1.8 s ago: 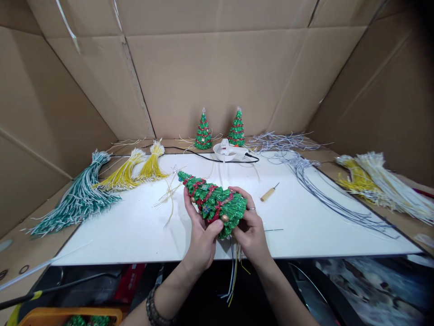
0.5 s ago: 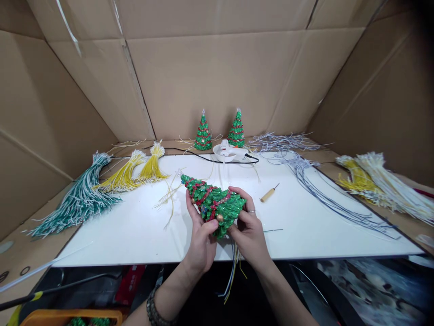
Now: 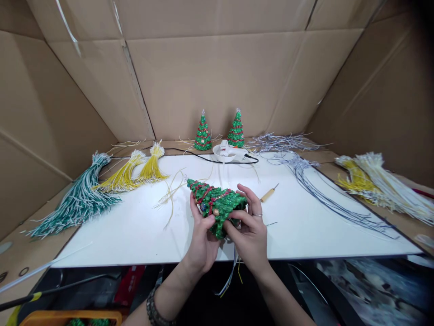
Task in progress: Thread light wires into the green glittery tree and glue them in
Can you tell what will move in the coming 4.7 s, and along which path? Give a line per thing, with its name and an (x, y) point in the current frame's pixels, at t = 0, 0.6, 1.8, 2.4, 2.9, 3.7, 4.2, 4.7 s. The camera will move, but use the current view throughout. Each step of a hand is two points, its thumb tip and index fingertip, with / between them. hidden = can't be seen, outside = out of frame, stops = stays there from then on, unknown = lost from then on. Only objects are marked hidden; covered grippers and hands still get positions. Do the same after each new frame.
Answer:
green glittery Christmas tree: (217, 202) (220, 203) (219, 204) (219, 204) (219, 204) (219, 205) (219, 202) (231, 150)
left hand: (215, 212)/(193, 195) (217, 211)/(196, 194) (218, 212)/(197, 193) (221, 213)/(196, 191) (219, 213)/(194, 192) (218, 215)/(195, 193) (220, 213)/(195, 189) (243, 168)/(197, 118)
right hand: (224, 216)/(223, 222) (227, 215)/(226, 220) (224, 213)/(224, 218) (224, 214)/(222, 215) (225, 216)/(220, 214) (223, 215)/(220, 217) (225, 213)/(221, 212) (277, 160)/(274, 158)

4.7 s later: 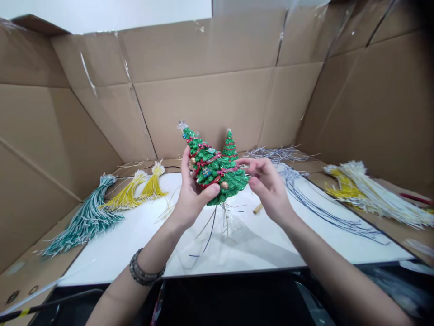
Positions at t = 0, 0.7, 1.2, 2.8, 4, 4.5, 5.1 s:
green glittery Christmas tree: (212, 170) (223, 180) (225, 179) (230, 183) (234, 186) (235, 187) (229, 186)
yellow light wire: hidden hidden hidden (181, 197) (168, 170) (161, 162) (199, 204)
left hand: (220, 185)/(187, 146) (203, 168)/(200, 152) (181, 189)/(180, 189) (181, 171)/(182, 171) (174, 170)/(177, 171) (180, 169)/(185, 172) (204, 179)/(208, 182)
right hand: (247, 177)/(247, 175) (235, 191)/(229, 170) (237, 183)/(231, 172) (246, 175)/(223, 183) (245, 181)/(228, 183) (245, 182)/(228, 183) (240, 182)/(229, 182)

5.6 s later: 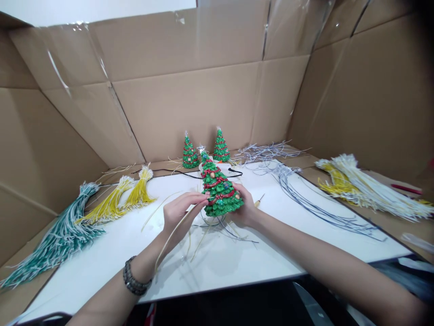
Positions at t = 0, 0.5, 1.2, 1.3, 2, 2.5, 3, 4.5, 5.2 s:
yellow light wire: (174, 230) (181, 237) (183, 238) (183, 238) (186, 238) (186, 235) (186, 236) (181, 237) (174, 242)

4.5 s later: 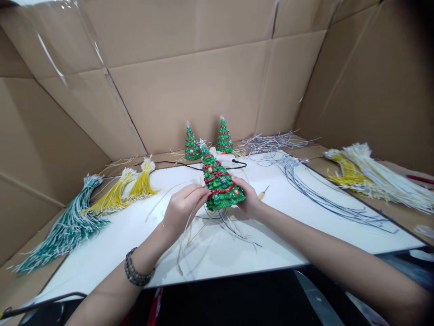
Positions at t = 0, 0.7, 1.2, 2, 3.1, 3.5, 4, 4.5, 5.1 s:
green glittery Christmas tree: (219, 183) (220, 182) (222, 179) (221, 180) (229, 173) (242, 173) (239, 176) (237, 179) (248, 186)
right hand: (227, 177)/(220, 177) (231, 176)/(222, 172) (232, 175)/(224, 171) (231, 176)/(223, 171) (248, 162)/(217, 173) (252, 163)/(223, 175) (252, 164)/(222, 176) (251, 165)/(221, 180) (244, 168)/(218, 176)

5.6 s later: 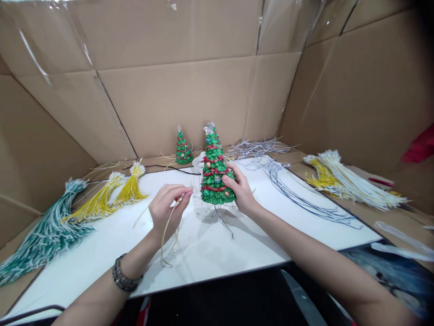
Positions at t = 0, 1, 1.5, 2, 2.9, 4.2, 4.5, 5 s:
green glittery Christmas tree: (216, 172) (203, 174) (201, 173) (209, 180) stops
yellow light wire: (165, 226) (175, 228) (169, 226) (174, 228) (183, 233) (182, 227) (182, 229) (167, 220)
left hand: (190, 192)/(192, 193) (183, 187)/(184, 188) (176, 183)/(177, 188) unknown
right hand: (221, 176)/(219, 166) (213, 184)/(212, 170) (213, 188)/(212, 166) (219, 193)/(210, 170) (203, 208)/(214, 161) (199, 209)/(213, 159) (200, 207)/(216, 158) (200, 210)/(211, 161)

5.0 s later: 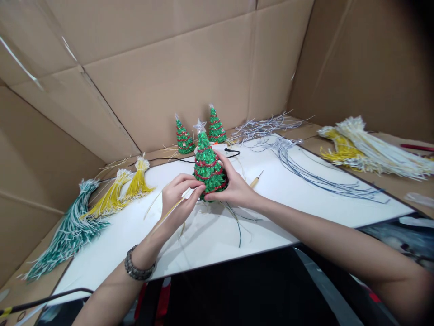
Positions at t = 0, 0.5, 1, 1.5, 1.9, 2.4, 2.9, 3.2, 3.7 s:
green glittery Christmas tree: (208, 166) (209, 167) (205, 176) (205, 170) (222, 157) (211, 169) (210, 168) (224, 154) (215, 164)
yellow light wire: (171, 211) (166, 215) (166, 221) (179, 216) (209, 172) (217, 169) (212, 166) (204, 185) (207, 195)
left hand: (204, 186)/(204, 186) (194, 181)/(187, 198) (194, 183)/(186, 201) (207, 189)/(194, 189) (206, 187)/(207, 184) (210, 185)/(205, 189) (210, 188)/(203, 195) (196, 187)/(201, 188) (205, 185)/(208, 189)
right hand: (203, 199)/(210, 147) (203, 199)/(211, 148) (201, 207)/(205, 155) (201, 202)/(209, 153) (217, 164)/(227, 148) (207, 180)/(215, 158) (207, 184)/(218, 155) (220, 164)/(231, 146) (212, 178)/(223, 152)

